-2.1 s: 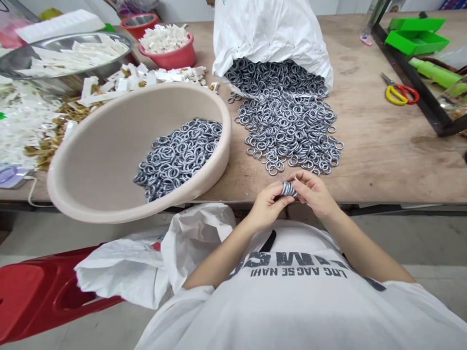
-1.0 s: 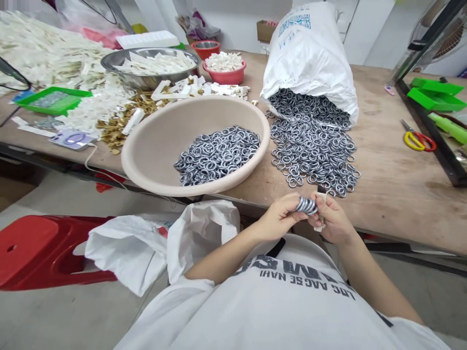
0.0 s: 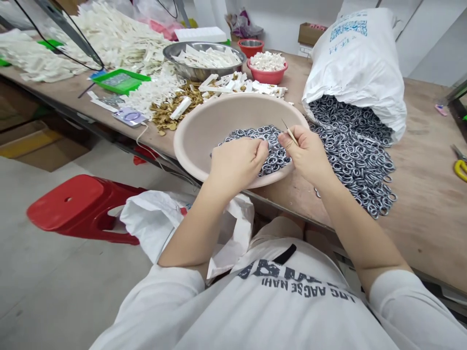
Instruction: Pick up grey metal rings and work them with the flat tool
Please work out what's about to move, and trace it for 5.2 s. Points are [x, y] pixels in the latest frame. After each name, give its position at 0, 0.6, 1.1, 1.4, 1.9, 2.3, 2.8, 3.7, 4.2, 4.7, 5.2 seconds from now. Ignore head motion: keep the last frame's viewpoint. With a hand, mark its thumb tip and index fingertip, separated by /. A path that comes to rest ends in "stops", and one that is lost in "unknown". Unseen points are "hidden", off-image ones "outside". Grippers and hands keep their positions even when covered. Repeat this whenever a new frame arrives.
flat blade tool with pale handle: [290, 134] [296, 144] [323, 180] [332, 179] [327, 197] [323, 194] [319, 191] [335, 200] [336, 205] [340, 198] [337, 205]
grey metal ring: hidden hidden hidden [314, 186] [325, 192] [335, 209] [303, 198] [310, 192] [319, 204] [322, 206] [323, 208]
grey metal ring: hidden hidden hidden hidden hidden hidden hidden [321, 203] [325, 206] [329, 209] [324, 208]
left hand: [267, 143]/[260, 162] [276, 153]/[269, 156] [310, 192]/[312, 195] [313, 195]/[313, 197] [324, 199]/[321, 201] [329, 213]/[330, 216] [303, 196]/[302, 209] [321, 202]/[315, 202] [332, 214]/[326, 215] [333, 218]/[332, 216] [332, 218]/[328, 225]
right hand: [277, 132]/[285, 146] [284, 143]/[291, 159] [311, 178]/[311, 182] [325, 183]/[319, 185] [324, 202]/[321, 205] [335, 186]/[330, 195] [318, 194]/[320, 191] [327, 201]/[323, 204] [328, 206]/[326, 207] [334, 200]/[330, 207] [328, 204]/[327, 209]

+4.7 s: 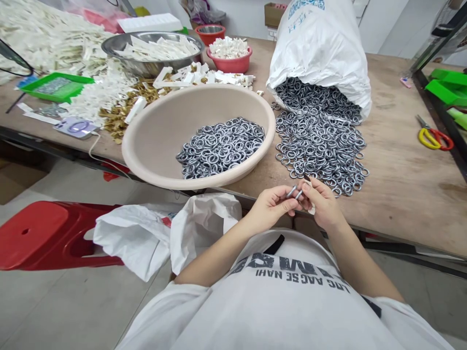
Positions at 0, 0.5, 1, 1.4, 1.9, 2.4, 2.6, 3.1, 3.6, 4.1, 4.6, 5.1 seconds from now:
flat blade tool with pale handle: [308, 182] [306, 189] [302, 191] [299, 187] [298, 187] [300, 186] [300, 185] [300, 185] [299, 186] [295, 187] [298, 189] [306, 193]
grey metal ring: [299, 194] [294, 194] [292, 195] [291, 196] [290, 195] [291, 195] [292, 195] [292, 195] [291, 194] [286, 193] [291, 196] hidden
left hand: [300, 203]/[302, 201] [300, 202]/[300, 210] [300, 205]/[300, 211] [298, 204]/[299, 211] [298, 202]/[297, 210] [300, 202]/[299, 210] [301, 202]/[299, 210] [301, 202]/[299, 210] [299, 201]/[298, 208] [294, 200]/[294, 208] [297, 204]/[297, 212] [304, 210]/[302, 217]
right hand: [301, 185]/[301, 192] [297, 189]/[298, 195] [294, 191]/[295, 196] [293, 190]/[293, 196] [291, 188]/[293, 197] [293, 188]/[294, 196] [294, 189]/[295, 196] [294, 188]/[294, 196] [292, 188]/[293, 194] [288, 188]/[289, 196] [290, 191]/[293, 195] [292, 196]/[298, 196]

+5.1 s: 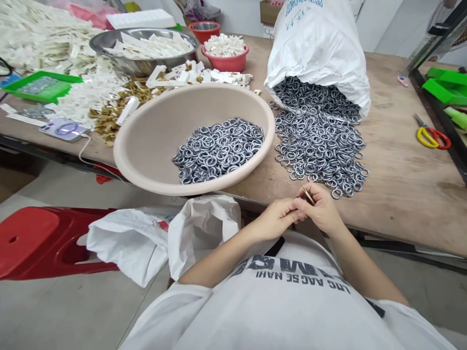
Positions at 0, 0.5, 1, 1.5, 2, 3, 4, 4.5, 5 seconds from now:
flat blade tool with pale handle: [308, 195] [317, 186] [321, 176] [324, 182] [330, 184] [314, 195] [322, 184] [330, 189] [330, 190]
grey metal ring: hidden hidden hidden [307, 181] [312, 188] [312, 188] [288, 179] [306, 187] hidden
grey metal ring: hidden hidden hidden hidden hidden hidden [309, 185] [316, 197] [313, 194]
left hand: [307, 213]/[303, 220] [314, 209]/[312, 216] [295, 179]/[291, 179] [312, 184]/[308, 192] [316, 185]/[310, 197] [313, 189]/[304, 200] [302, 184]/[294, 186] [315, 188]/[310, 199] [317, 186]/[309, 202]
right hand: [294, 199]/[300, 198] [307, 192]/[310, 193] [313, 176]/[314, 179] [313, 180]/[312, 184] [320, 184]/[315, 182] [310, 200]/[311, 206] [314, 184]/[313, 188] [318, 187]/[315, 188] [322, 194]/[318, 189]

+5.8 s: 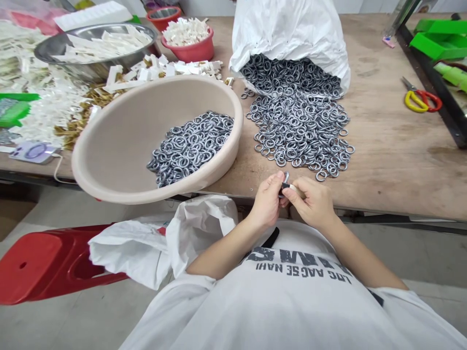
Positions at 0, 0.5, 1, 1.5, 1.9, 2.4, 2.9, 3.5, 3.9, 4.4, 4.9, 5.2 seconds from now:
flat blade tool with pale handle: [290, 187] [286, 182] [295, 183] [307, 159] [307, 157] [308, 172] [306, 179] [299, 183] [291, 188] [290, 187] [294, 188] [293, 188]
grey metal ring: [286, 178] [283, 177] [282, 179] [281, 180] [273, 185] hidden hidden hidden hidden hidden hidden hidden
grey metal ring: hidden hidden hidden hidden [298, 167] [293, 175] [292, 180] [287, 181] [282, 177] [282, 176] [281, 182] [283, 185]
left hand: [287, 170]/[283, 186] [284, 173]/[278, 190] [285, 183]/[281, 199] [281, 179]/[285, 180] [279, 168]/[277, 180] [288, 170]/[286, 181] [290, 175]/[288, 186] [285, 173]/[285, 186] [280, 169]/[280, 186] [281, 171]/[279, 186] [284, 180]/[284, 192] [284, 182]/[285, 196]
right hand: [285, 190]/[294, 199] [288, 180]/[291, 190] [282, 184]/[284, 187] [301, 162]/[303, 157] [300, 160]/[302, 158] [292, 175]/[298, 173] [292, 184]/[291, 176] [288, 187]/[290, 177] [283, 193]/[290, 197] [283, 192]/[290, 199] [282, 192]/[283, 177] [279, 195]/[278, 178]

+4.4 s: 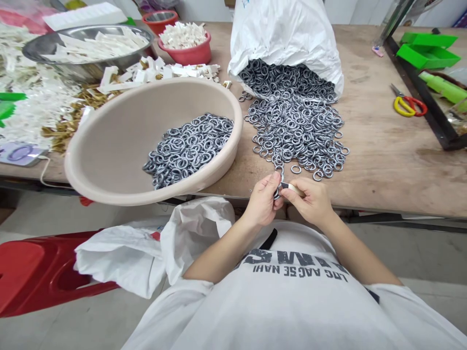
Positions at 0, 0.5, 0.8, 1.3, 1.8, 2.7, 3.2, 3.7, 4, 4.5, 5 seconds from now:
flat blade tool with pale handle: [289, 187] [293, 188] [293, 188] [270, 165] [212, 119] [314, 159] [307, 163] [303, 170] [306, 169] [302, 167] [294, 173]
grey metal ring: [282, 176] [280, 182] [282, 185] [256, 157] hidden hidden hidden hidden hidden hidden hidden
left hand: [281, 172]/[279, 186] [284, 180]/[283, 192] [283, 182]/[284, 195] [248, 155]/[253, 164] [195, 148]/[184, 143] [290, 172]/[292, 161] [299, 175]/[295, 160] [296, 169]/[292, 172] [300, 165]/[297, 177] [297, 163]/[296, 175] [286, 159]/[286, 171]
right hand: [282, 192]/[289, 199] [282, 192]/[282, 177] [279, 195]/[278, 179] [253, 168]/[245, 148] [197, 128]/[194, 116] [305, 159]/[308, 165] [297, 168]/[297, 166] [294, 178]/[293, 168] [297, 177]/[298, 167] [294, 174]/[296, 166] [292, 177]/[291, 174]

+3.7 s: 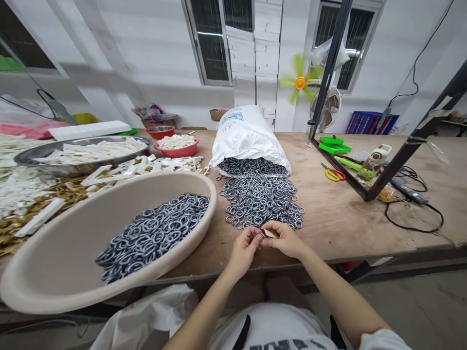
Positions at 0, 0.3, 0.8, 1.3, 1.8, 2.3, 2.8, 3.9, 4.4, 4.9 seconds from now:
flat blade tool with pale handle: [269, 233] [270, 232] [268, 231] [262, 237] [261, 236] [268, 233] [263, 241] [285, 232] [282, 239] [277, 246]
grey metal ring: [261, 233] [260, 233] [258, 233] [256, 233] [256, 231] [247, 230] [255, 236] [251, 245] [258, 257] [261, 260]
left hand: [262, 234]/[261, 237] [265, 230]/[266, 241] [262, 229]/[265, 240] [253, 226]/[255, 237] [254, 226]/[256, 238] [246, 225]/[248, 221] [253, 231]/[257, 239] [248, 233]/[254, 249] [262, 238]/[266, 243] [264, 242]/[265, 251]
right hand: [262, 242]/[261, 233] [263, 241]/[264, 232] [261, 239]/[263, 231] [260, 242]/[260, 239] [260, 238]/[265, 242] [268, 235]/[271, 235] [253, 243]/[256, 236] [274, 235]/[280, 237] [272, 239]/[273, 243] [264, 250]/[267, 245]

